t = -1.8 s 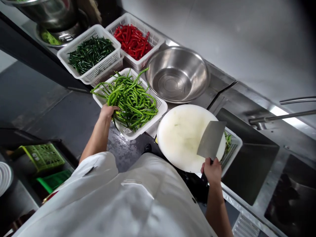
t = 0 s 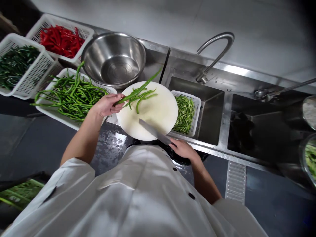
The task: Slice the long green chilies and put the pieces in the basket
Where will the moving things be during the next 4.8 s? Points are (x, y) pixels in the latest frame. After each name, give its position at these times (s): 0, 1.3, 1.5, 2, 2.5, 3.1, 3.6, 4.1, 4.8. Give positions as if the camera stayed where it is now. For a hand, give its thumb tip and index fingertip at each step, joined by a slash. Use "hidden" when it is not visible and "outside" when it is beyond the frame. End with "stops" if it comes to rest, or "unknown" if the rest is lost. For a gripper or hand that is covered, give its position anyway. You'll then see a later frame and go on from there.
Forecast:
steel cleaver: (154, 132) (176, 125) (169, 126) (162, 128) (155, 123) (151, 121) (150, 121) (151, 124) (159, 124)
long green chili: (137, 91) (139, 116) (139, 117) (137, 119) (137, 118) (136, 118) (141, 122) (140, 122) (147, 126)
left hand: (125, 97)/(124, 99) (147, 119)/(150, 121) (147, 123)/(150, 123) (145, 123)/(148, 122) (145, 123)/(148, 123) (139, 120)/(141, 119) (141, 123)/(144, 122) stops
right hand: (169, 143)/(168, 143) (182, 142)/(185, 146) (179, 143)/(179, 144) (180, 143)/(181, 140) (171, 134)/(171, 132) (165, 130)/(165, 129) (167, 136)/(166, 133) (165, 135)/(165, 131) (174, 138)/(175, 135)

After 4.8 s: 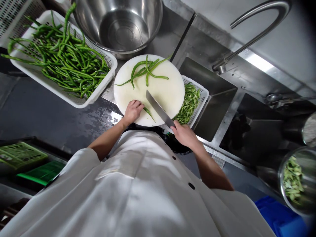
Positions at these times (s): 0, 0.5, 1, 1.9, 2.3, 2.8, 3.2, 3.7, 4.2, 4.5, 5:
steel cleaver: (159, 110) (154, 112) (152, 110) (150, 116) (187, 100) (151, 118) (181, 101) (182, 112) (169, 108) (167, 113) (160, 108)
long green chili: (146, 110) (149, 109) (146, 109) (155, 106) hidden hidden hidden hidden hidden hidden hidden
long green chili: hidden hidden hidden (138, 66) (135, 65) (142, 77) (147, 86) (154, 97) (142, 97) stops
left hand: (140, 107)/(143, 107) (141, 108)/(145, 108) (139, 108)/(143, 109) (133, 72)/(132, 72) (133, 61)/(129, 70) unknown
right hand: (173, 128)/(174, 125) (164, 128)/(165, 126) (166, 127)/(166, 124) (163, 129)/(162, 130) (189, 115)/(190, 117) (163, 135)/(162, 134) (183, 118)/(179, 118) (183, 134)/(180, 131) (176, 131)/(176, 126) (178, 135)/(177, 132) (170, 126)/(169, 124)

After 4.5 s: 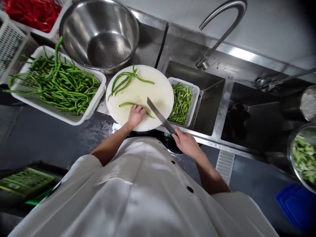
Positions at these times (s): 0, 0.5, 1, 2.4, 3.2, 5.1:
steel cleaver: (160, 116) (152, 112) (147, 108) (152, 112) (155, 108) (165, 113)
long green chili: (136, 105) (135, 105) (134, 105) (138, 113) (136, 115) hidden
left hand: (145, 111)/(145, 113) (142, 110)/(145, 111) (141, 111)/(144, 113) (133, 111)/(137, 111) (131, 110)/(134, 111) (133, 107)/(137, 107)
right hand: (173, 135)/(173, 132) (164, 127)/(164, 126) (161, 123)/(161, 122) (166, 127)/(166, 125) (165, 125)/(166, 123) (175, 131)/(174, 130)

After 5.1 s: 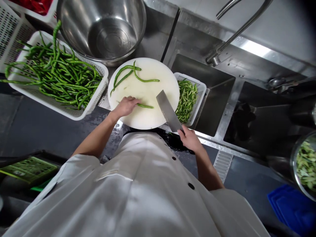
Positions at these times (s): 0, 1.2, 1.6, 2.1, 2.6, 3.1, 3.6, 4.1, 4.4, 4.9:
steel cleaver: (169, 112) (159, 116) (154, 111) (156, 110) (153, 108) (153, 107) (147, 103) (143, 115) (166, 102) (168, 106)
long green chili: (139, 105) (140, 99) (140, 99) (144, 102) (141, 97) (142, 101) (142, 103) (149, 106) hidden hidden
long green chili: (146, 80) (146, 80) (146, 80) (146, 80) (146, 80) (146, 80) (146, 80) (145, 80) (151, 70) (141, 98)
left hand: (136, 104)/(140, 104) (145, 108)/(148, 109) (145, 107)/(148, 109) (141, 103)/(144, 104) (142, 103)/(146, 104) (138, 95)/(140, 98) (138, 101)/(141, 104) (142, 82)/(141, 79) (143, 72)/(143, 74) (136, 98)/(136, 96)
right hand: (178, 131)/(177, 130) (169, 133)/(169, 131) (165, 128)/(165, 127) (168, 130)/(168, 128) (161, 125)/(162, 124) (162, 125)/(163, 123) (157, 122)/(158, 121) (157, 130)/(158, 132) (170, 118)/(172, 120) (175, 127)/(174, 126)

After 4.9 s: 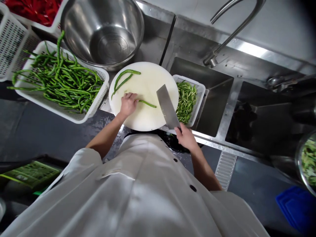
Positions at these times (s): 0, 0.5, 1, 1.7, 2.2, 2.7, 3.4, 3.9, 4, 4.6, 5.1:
steel cleaver: (168, 108) (148, 107) (168, 115) (159, 119) (154, 114) (150, 109) (152, 116) (146, 109) (150, 110) (169, 109) (159, 111)
long green chili: (141, 101) (131, 100) (148, 106) (147, 113) (148, 114) (146, 110) (144, 116) (142, 114) (127, 92) (145, 108) (148, 108)
left hand: (136, 101)/(137, 98) (127, 103)/(126, 105) (145, 104)/(148, 105) (144, 110)/(146, 112) (143, 110)/(146, 111) (140, 107)/(144, 107) (138, 112)/(142, 112) (138, 111)/(141, 113) (134, 103)/(135, 104) (140, 108)/(142, 110) (137, 103)/(138, 102)
right hand: (176, 128)/(175, 127) (159, 127)/(159, 124) (175, 135)/(175, 131) (171, 138)/(172, 135) (165, 131)/(166, 128) (161, 126)/(161, 125) (164, 133)/(164, 130) (156, 127)/(156, 125) (159, 129)/(159, 128) (177, 130)/(178, 127) (169, 133)/(169, 128)

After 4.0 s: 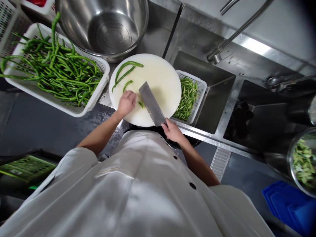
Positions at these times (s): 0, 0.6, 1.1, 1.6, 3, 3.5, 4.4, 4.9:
steel cleaver: (152, 105) (171, 104) (161, 106) (162, 116) (190, 96) (162, 115) (158, 113) (185, 103)
long green chili: (128, 84) (146, 102) (150, 103) (149, 107) (146, 104) (149, 106) hidden hidden
long green chili: (124, 75) (124, 75) (124, 75) (124, 75) (124, 75) (124, 75) (124, 74) (139, 99)
left hand: (135, 97)/(136, 97) (141, 102)/(143, 104) (138, 97)/(140, 96) (148, 104)/(151, 105) (142, 102)/(145, 105) (146, 104)/(148, 106) (133, 85)/(133, 87) (138, 97)/(140, 99)
right hand: (161, 124)/(160, 123) (179, 125)/(179, 123) (171, 128)/(171, 123) (171, 135)/(171, 132) (191, 114)/(194, 116) (175, 131)/(173, 129) (169, 129)/(170, 131) (188, 123)/(189, 125)

